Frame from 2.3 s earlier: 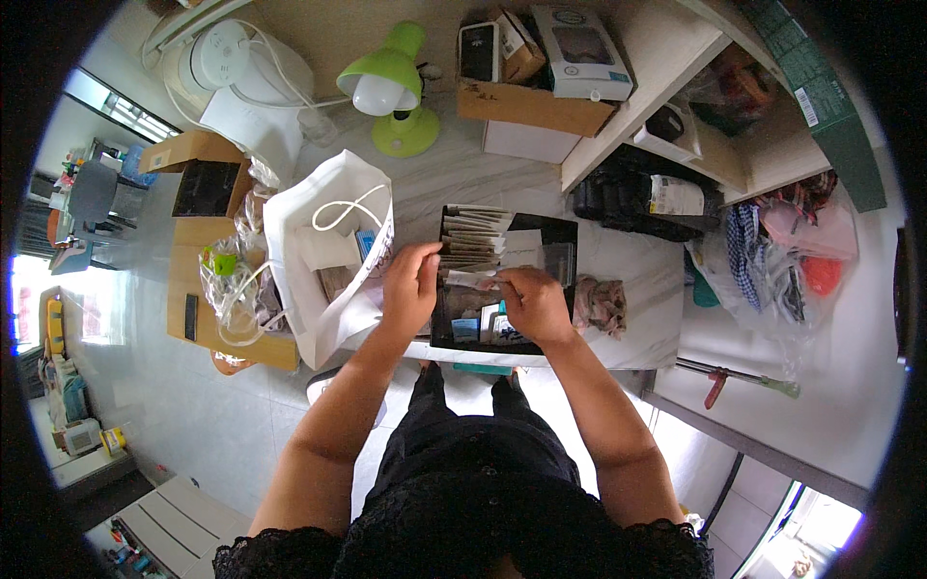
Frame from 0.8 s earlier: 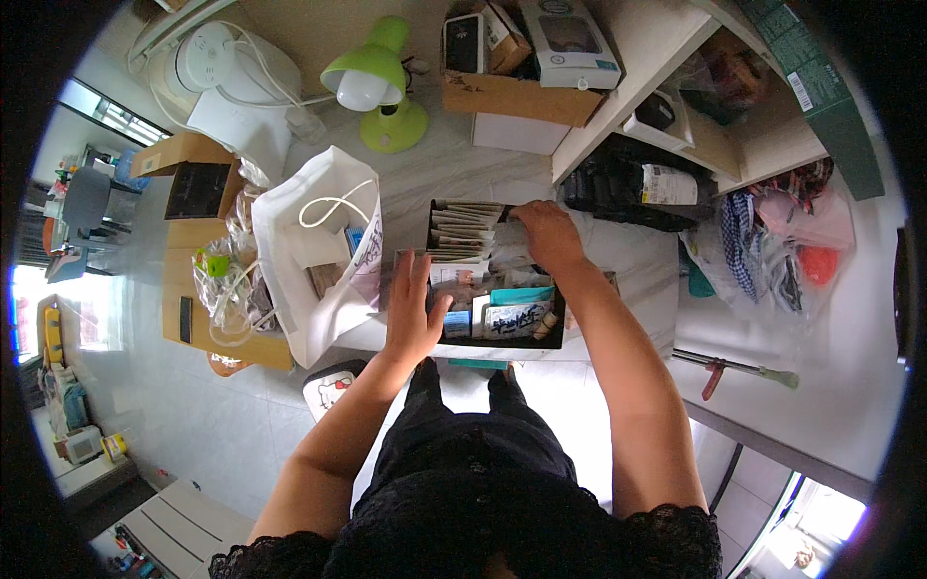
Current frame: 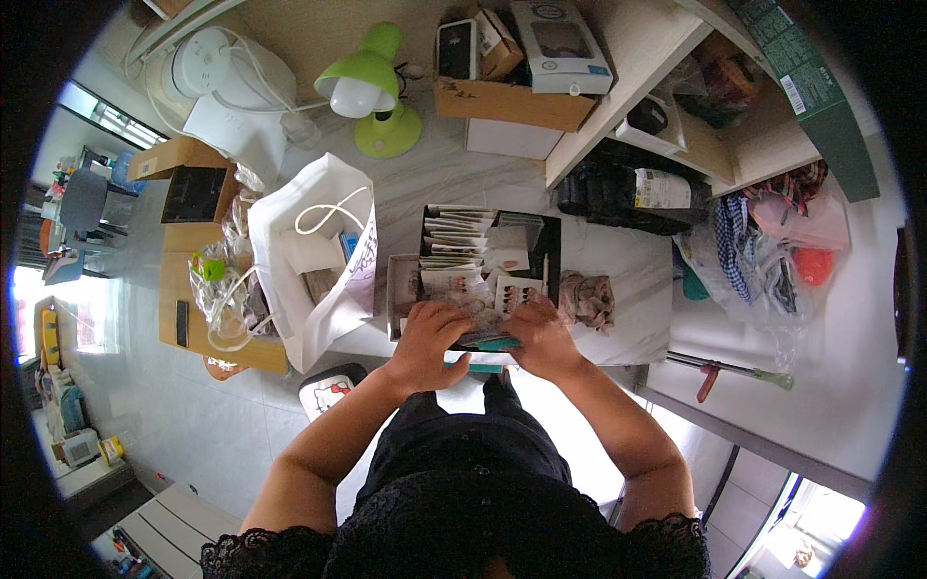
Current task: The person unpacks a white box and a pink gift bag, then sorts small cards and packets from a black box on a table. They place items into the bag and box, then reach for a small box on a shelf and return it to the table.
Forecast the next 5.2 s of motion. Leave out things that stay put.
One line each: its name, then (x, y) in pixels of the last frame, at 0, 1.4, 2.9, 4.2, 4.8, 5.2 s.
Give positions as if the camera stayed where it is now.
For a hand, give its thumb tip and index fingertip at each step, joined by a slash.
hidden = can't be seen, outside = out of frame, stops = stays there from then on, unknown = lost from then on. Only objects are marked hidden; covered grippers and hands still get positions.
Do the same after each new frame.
white card with dark earrings: (517, 295) (505, 298) (454, 293) (453, 288) (458, 290) (462, 287)
bunch of teal and blue flat packets: (490, 343) (486, 341) (488, 336) (466, 328) stops
left hand: (468, 354)/(473, 321) (467, 342)/(473, 317) (456, 340)/(464, 328) (435, 302)/(434, 281) (423, 308)/(428, 299) (428, 306)/(433, 296)
right hand: (514, 346)/(507, 332) (511, 301)/(516, 275) (491, 282)/(486, 252) (477, 295)/(475, 280) (485, 283)/(484, 278) (495, 280)/(495, 274)

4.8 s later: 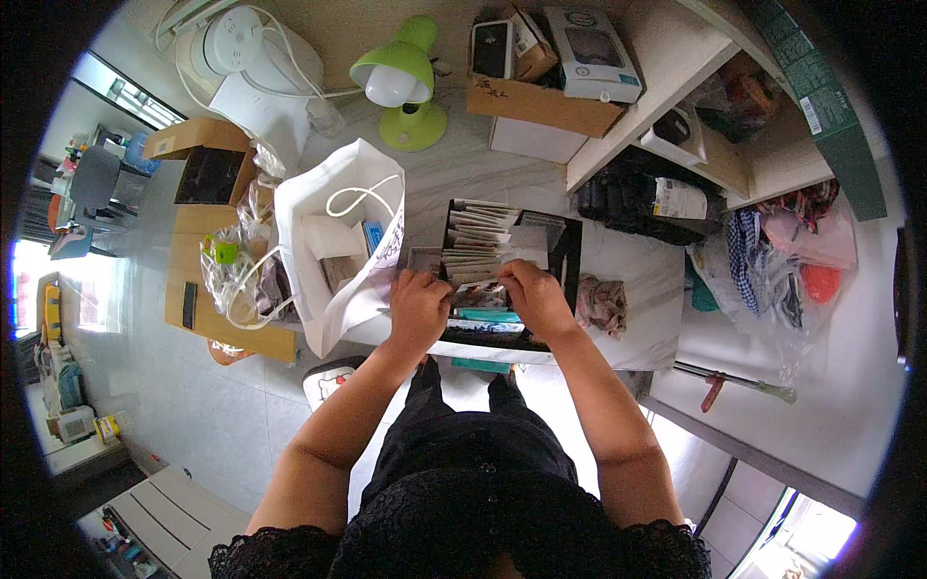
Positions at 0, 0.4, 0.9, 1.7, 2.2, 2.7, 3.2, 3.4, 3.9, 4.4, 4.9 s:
bunch of teal and blue flat packets: (485, 320) (485, 320) (485, 320) (489, 330) (491, 344) (488, 331) (494, 322) (499, 329) (505, 324) stops
left hand: (441, 301)/(447, 293) (447, 300)/(452, 290) (455, 306)/(450, 300) (460, 318)/(456, 315) (456, 344)/(463, 336) (450, 314)/(452, 307) (457, 320)/(429, 284) (464, 316)/(431, 278) (492, 347)/(498, 296) (469, 321)/(460, 313) (469, 329)/(462, 299)
right hand: (506, 280)/(505, 274) (515, 277)/(516, 271) (530, 269)/(530, 265) (507, 277)/(507, 272) (511, 284)/(510, 276) (497, 286)/(495, 276) (505, 336)/(527, 296) (497, 341)/(525, 295) (529, 311)/(537, 285) (544, 304)/(544, 296) (530, 284)/(528, 293)

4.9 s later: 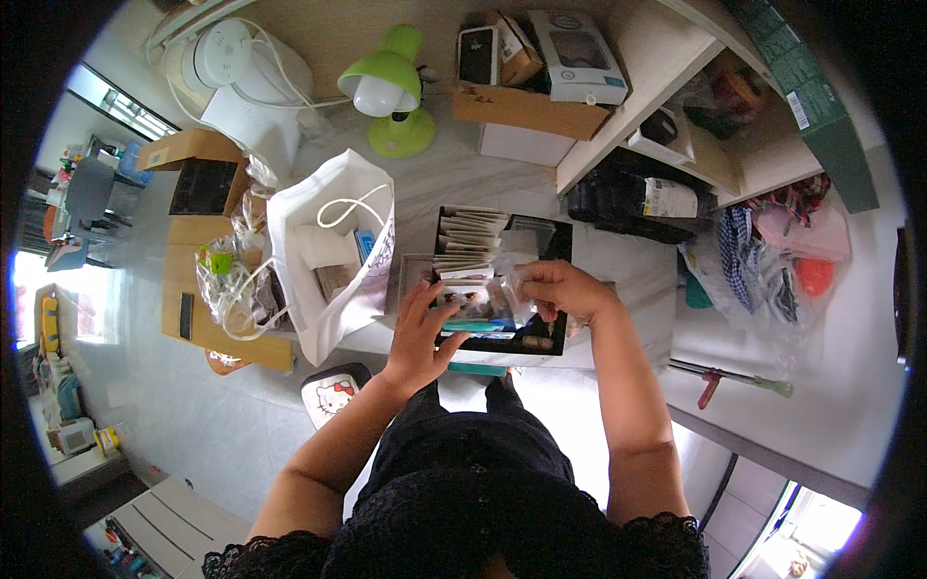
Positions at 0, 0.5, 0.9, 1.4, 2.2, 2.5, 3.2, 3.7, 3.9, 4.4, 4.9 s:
crumpled pinkish-brown cloth: (597, 304) (597, 304) (597, 304) (597, 304) (597, 304) (597, 304) (590, 318) outside outside outside outside
small clear plastic packet: (514, 294) (489, 300) (524, 294) (511, 258) (520, 254) (520, 254) (520, 254) (520, 254) hidden hidden hidden
left hand: (463, 334)/(454, 304) (470, 304)/(469, 300) (467, 316)/(461, 305) (465, 319)/(461, 296) (447, 314)/(426, 282) (451, 303)/(427, 269) (494, 310)/(478, 256) (587, 41)/outside (532, 14)/outside (539, 41)/outside outside
right hand: (521, 288)/(519, 296) (511, 312)/(491, 277) (541, 286)/(540, 284) (526, 269)/(527, 250) (489, 314)/(502, 286) (508, 278)/(519, 257) (572, 318)/(578, 295) outside outside outside outside

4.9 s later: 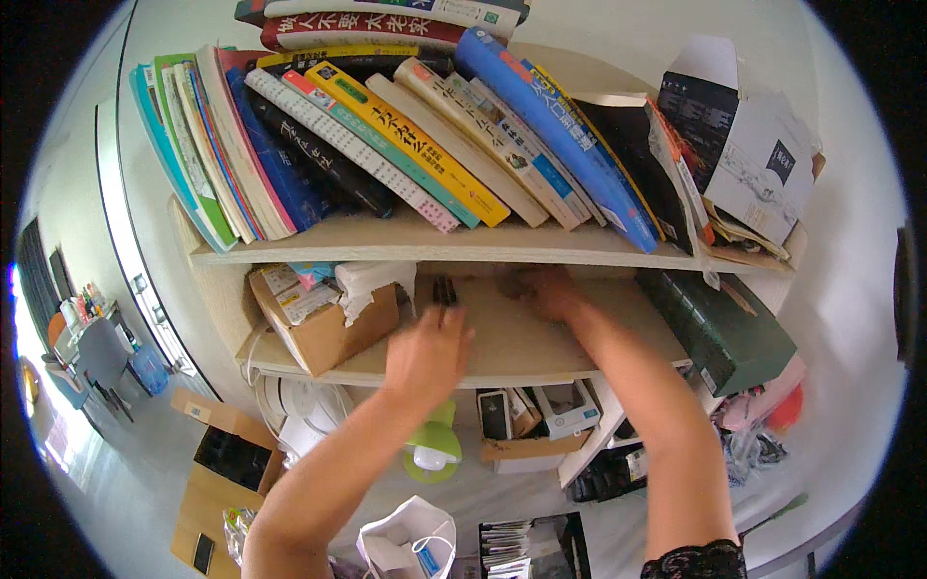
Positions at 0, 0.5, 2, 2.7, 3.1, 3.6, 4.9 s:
crumpled pinkish-brown cloth: (516, 282) (506, 290) (525, 291) (513, 293) (473, 272) (493, 287) (527, 292)
black and red stapler: (445, 295) (454, 313) (550, 552) (554, 562) stops
left hand: (470, 340)/(453, 321) (453, 333)/(433, 335) outside (436, 429)/(428, 390) (398, 421)/(389, 391) (411, 413)/(402, 389) (260, 274)/(262, 280)
right hand: (516, 293)/(514, 268) (529, 302)/(507, 285) (558, 563)/(559, 553) (510, 321)/(508, 284) (480, 272)/(480, 260) (486, 290)/(485, 278) (377, 234)/(373, 251)

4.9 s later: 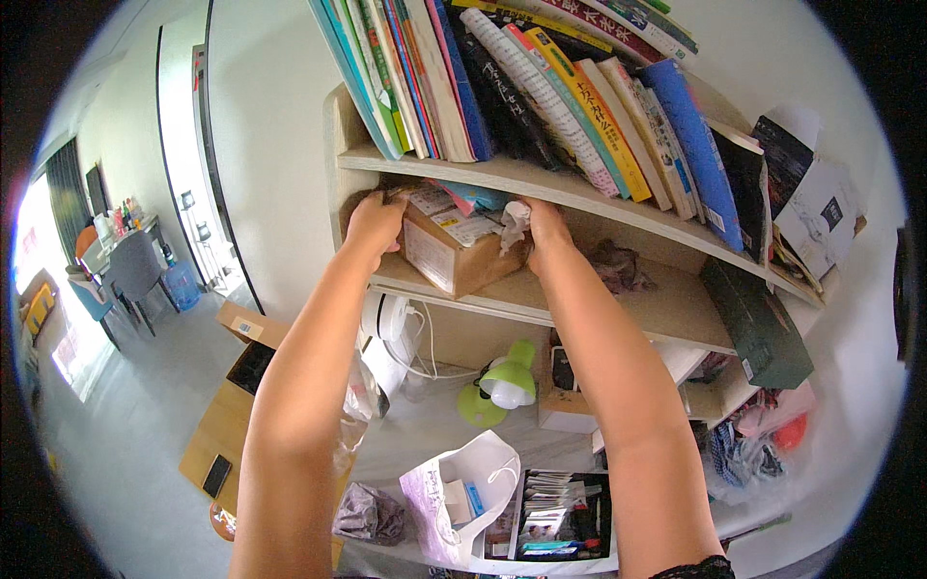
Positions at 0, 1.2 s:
small cardboard box with shipping labels: (461, 240) (522, 316)
left hand: (408, 195)/(399, 201) (449, 319)/(466, 321)
right hand: (526, 186)/(514, 199) (566, 272)/(590, 225)

